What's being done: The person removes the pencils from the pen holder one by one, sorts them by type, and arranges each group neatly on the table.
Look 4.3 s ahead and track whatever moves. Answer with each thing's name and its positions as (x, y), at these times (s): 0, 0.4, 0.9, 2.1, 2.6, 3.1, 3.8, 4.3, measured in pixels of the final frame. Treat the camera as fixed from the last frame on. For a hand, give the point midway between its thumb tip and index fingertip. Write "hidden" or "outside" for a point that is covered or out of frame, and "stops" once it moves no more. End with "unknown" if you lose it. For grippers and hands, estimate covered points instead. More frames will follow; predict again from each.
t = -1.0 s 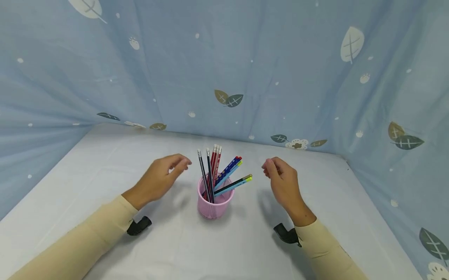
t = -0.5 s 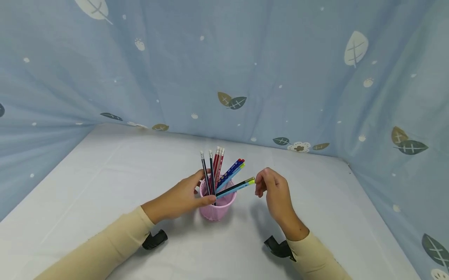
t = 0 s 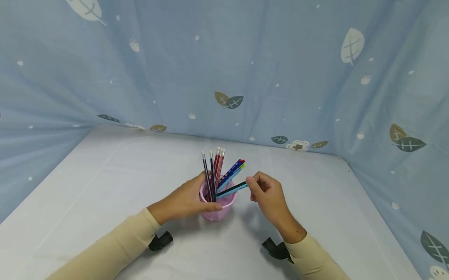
light blue pencil with yellow-green tip: (231, 193) (236, 192) (236, 191) (236, 187) (236, 187) (239, 184) (250, 180) (270, 176)
right hand: (247, 185) (244, 186) (242, 187) (238, 186) (239, 186) (243, 182) (255, 173) (274, 165)

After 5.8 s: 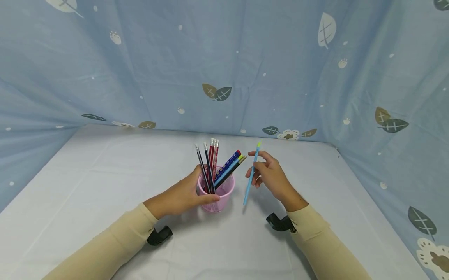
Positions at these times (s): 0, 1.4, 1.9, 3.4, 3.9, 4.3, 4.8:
light blue pencil with yellow-green tip: (252, 173) (248, 191) (248, 193) stops
right hand: (250, 158) (243, 178) (243, 179) (230, 175) (230, 175) (231, 176) (234, 174)

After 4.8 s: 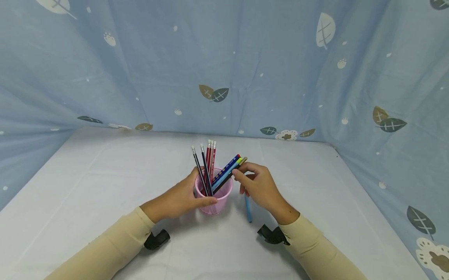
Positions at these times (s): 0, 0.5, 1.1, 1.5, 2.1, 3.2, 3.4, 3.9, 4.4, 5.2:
black pencil with gold tip: (227, 178) (233, 173) (246, 163) (261, 157) (262, 163) (253, 178) (253, 181) (251, 188) (251, 192) (249, 194)
right hand: (231, 175) (238, 170) (251, 157) (268, 147) (267, 146) (248, 164) (248, 167) (246, 173) (245, 176) (243, 178)

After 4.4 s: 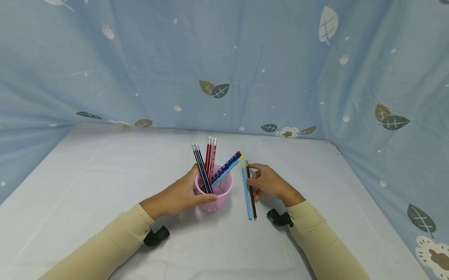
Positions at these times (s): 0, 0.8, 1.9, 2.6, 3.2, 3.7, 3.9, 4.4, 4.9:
right hand: (245, 173) (243, 176) (242, 173) (237, 168) (233, 169) (231, 171) stops

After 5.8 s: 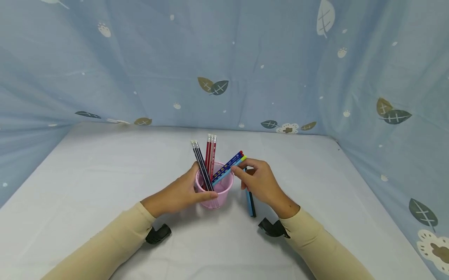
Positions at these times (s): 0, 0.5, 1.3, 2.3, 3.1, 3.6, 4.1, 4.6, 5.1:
light blue pencil with yellow-green tip: (227, 173) (230, 171) (230, 170) (259, 155) (261, 167) (255, 176) (254, 183) (253, 185) (252, 188)
right hand: (230, 172) (235, 168) (236, 167) (267, 144) (258, 149) (249, 159) (247, 166) (247, 169) (246, 171)

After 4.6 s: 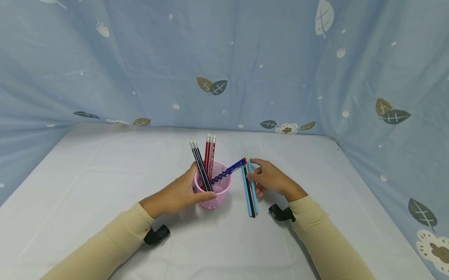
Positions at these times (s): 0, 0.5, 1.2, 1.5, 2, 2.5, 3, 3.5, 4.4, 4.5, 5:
dark blue patterned pencil with red tip: (227, 173) (227, 173) (227, 173) (227, 173) (227, 173) (227, 173) (228, 174) (228, 176) (234, 177) (236, 175) (240, 172)
right hand: (246, 169) (245, 172) (245, 173) (244, 173) (242, 169) (241, 170) (235, 173) (232, 173) (239, 168) (240, 168) (246, 163)

